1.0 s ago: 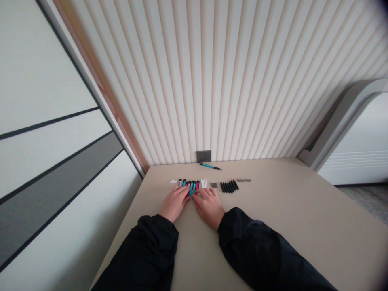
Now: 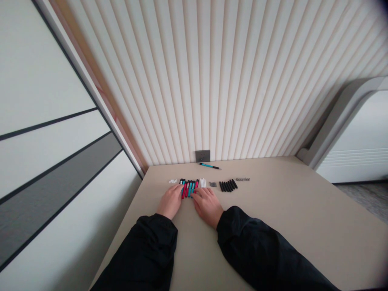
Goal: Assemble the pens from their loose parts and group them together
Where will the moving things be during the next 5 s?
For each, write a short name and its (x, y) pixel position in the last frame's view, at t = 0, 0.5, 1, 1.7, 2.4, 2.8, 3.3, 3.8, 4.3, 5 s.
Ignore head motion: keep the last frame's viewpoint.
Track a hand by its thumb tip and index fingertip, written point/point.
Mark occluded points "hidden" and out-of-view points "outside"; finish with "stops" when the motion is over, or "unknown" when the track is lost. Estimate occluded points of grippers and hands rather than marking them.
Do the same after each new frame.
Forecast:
left hand: (179, 193)/(186, 187) (165, 184)/(166, 176) (166, 182)/(169, 178) (165, 183)/(165, 180) (165, 182)/(167, 183) (164, 182)/(164, 184) (165, 182)/(166, 183) stops

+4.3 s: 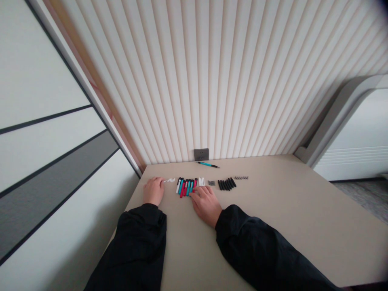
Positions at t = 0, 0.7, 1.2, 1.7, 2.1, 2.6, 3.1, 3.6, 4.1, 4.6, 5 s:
teal pen: (207, 164) (207, 164) (207, 164) (207, 164) (205, 166) (203, 196) (207, 201) stops
left hand: (162, 182)/(165, 182) (165, 181)/(166, 183) (166, 182)/(166, 184) (164, 182)/(164, 184) (168, 182)/(170, 183) (204, 200)/(208, 192) (205, 206)/(207, 203) (206, 206)/(207, 203) stops
right hand: (194, 200)/(190, 196) (194, 200)/(190, 196) (194, 199)/(190, 196) (213, 172)/(212, 170) (211, 167)/(213, 162) (210, 199)/(207, 197) (212, 200)/(214, 209) (211, 203)/(209, 205) (213, 200)/(212, 204) stops

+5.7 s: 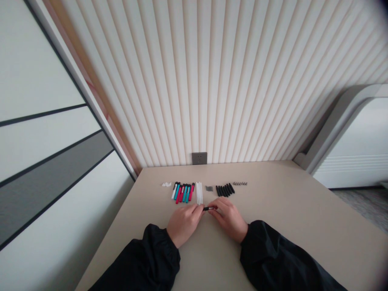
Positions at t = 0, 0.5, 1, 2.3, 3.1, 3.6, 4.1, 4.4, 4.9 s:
silver pen tip: (212, 208) (212, 208) (211, 203) (246, 173) (250, 177) (248, 181) (248, 183) hidden hidden
right hand: (210, 210)/(208, 209) (210, 210)/(208, 210) (215, 205)/(210, 204) (252, 177)/(247, 170) (252, 177)/(250, 178) (250, 182)/(247, 180) (251, 184)/(247, 179) (248, 189)/(245, 186) (246, 186)/(242, 184)

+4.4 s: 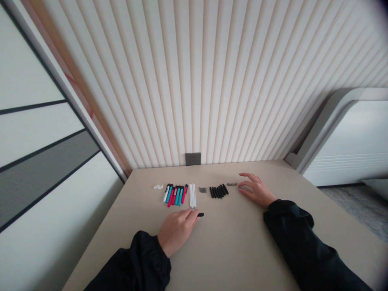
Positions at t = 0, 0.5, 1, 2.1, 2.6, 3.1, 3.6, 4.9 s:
right hand: (242, 190)/(239, 187) (240, 187)/(237, 185) (240, 184)/(236, 184) (238, 185)/(236, 182) (238, 185)/(237, 184) (237, 185)/(236, 182) (222, 196)/(217, 193) (205, 218)/(203, 219)

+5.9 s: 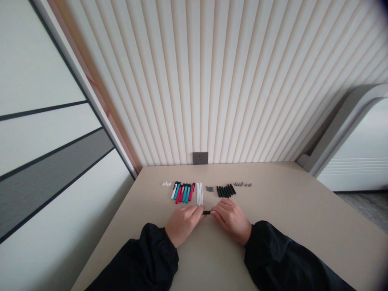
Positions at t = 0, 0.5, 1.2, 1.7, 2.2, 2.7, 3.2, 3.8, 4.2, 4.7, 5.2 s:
black pen grip: hidden hidden hidden (212, 213) (216, 203) (221, 198) (212, 212) (212, 215) stops
white ink refill: hidden hidden hidden hidden (205, 206) (204, 202) (199, 199) (204, 203) (193, 194) stops
small metal spring: hidden hidden hidden hidden hidden (211, 199) (206, 195) (212, 202) (208, 189) (206, 188) (211, 191)
left hand: (203, 215)/(204, 209) (203, 214)/(204, 209) (203, 215)/(203, 212) (202, 215)/(204, 210) (198, 209)/(201, 208) (195, 207)/(196, 209) (193, 205)/(194, 207) (193, 209)/(196, 210) (184, 202)/(188, 203) stops
right hand: (212, 213)/(211, 214) (210, 217)/(209, 208) (211, 216)/(209, 213) (213, 213)/(213, 213) (219, 204)/(214, 202) (224, 198)/(219, 197) (212, 215)/(211, 214) (215, 201)/(214, 203) (212, 191)/(210, 193) (207, 190)/(207, 193) (211, 188)/(211, 190)

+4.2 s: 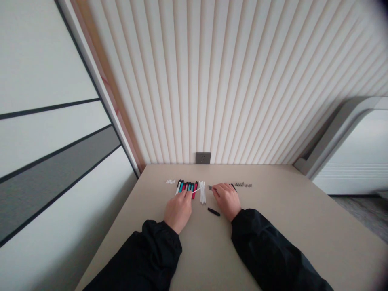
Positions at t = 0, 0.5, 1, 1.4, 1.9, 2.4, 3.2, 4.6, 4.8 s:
black pen grip: (214, 212) (214, 212) (214, 212) (215, 211) (240, 188) (238, 189) (235, 187) stops
white ink refill: (196, 191) (196, 191) (196, 191) (196, 191) (199, 191) (199, 191) (209, 202) (205, 192) (205, 193)
left hand: (188, 198)/(191, 199) (188, 198)/(191, 200) (189, 198)/(191, 199) (188, 198)/(190, 200) (191, 199)/(192, 201) (191, 198)/(192, 200) (196, 204)/(201, 204) (200, 204)/(201, 202) (199, 205)/(200, 203)
right hand: (214, 189)/(212, 191) (209, 188)/(209, 191) (214, 186)/(213, 188) (214, 214)/(211, 210) (240, 190)/(239, 187) (238, 190)/(236, 189) (224, 200)/(220, 193) (208, 197)/(210, 201) (209, 201)/(209, 205)

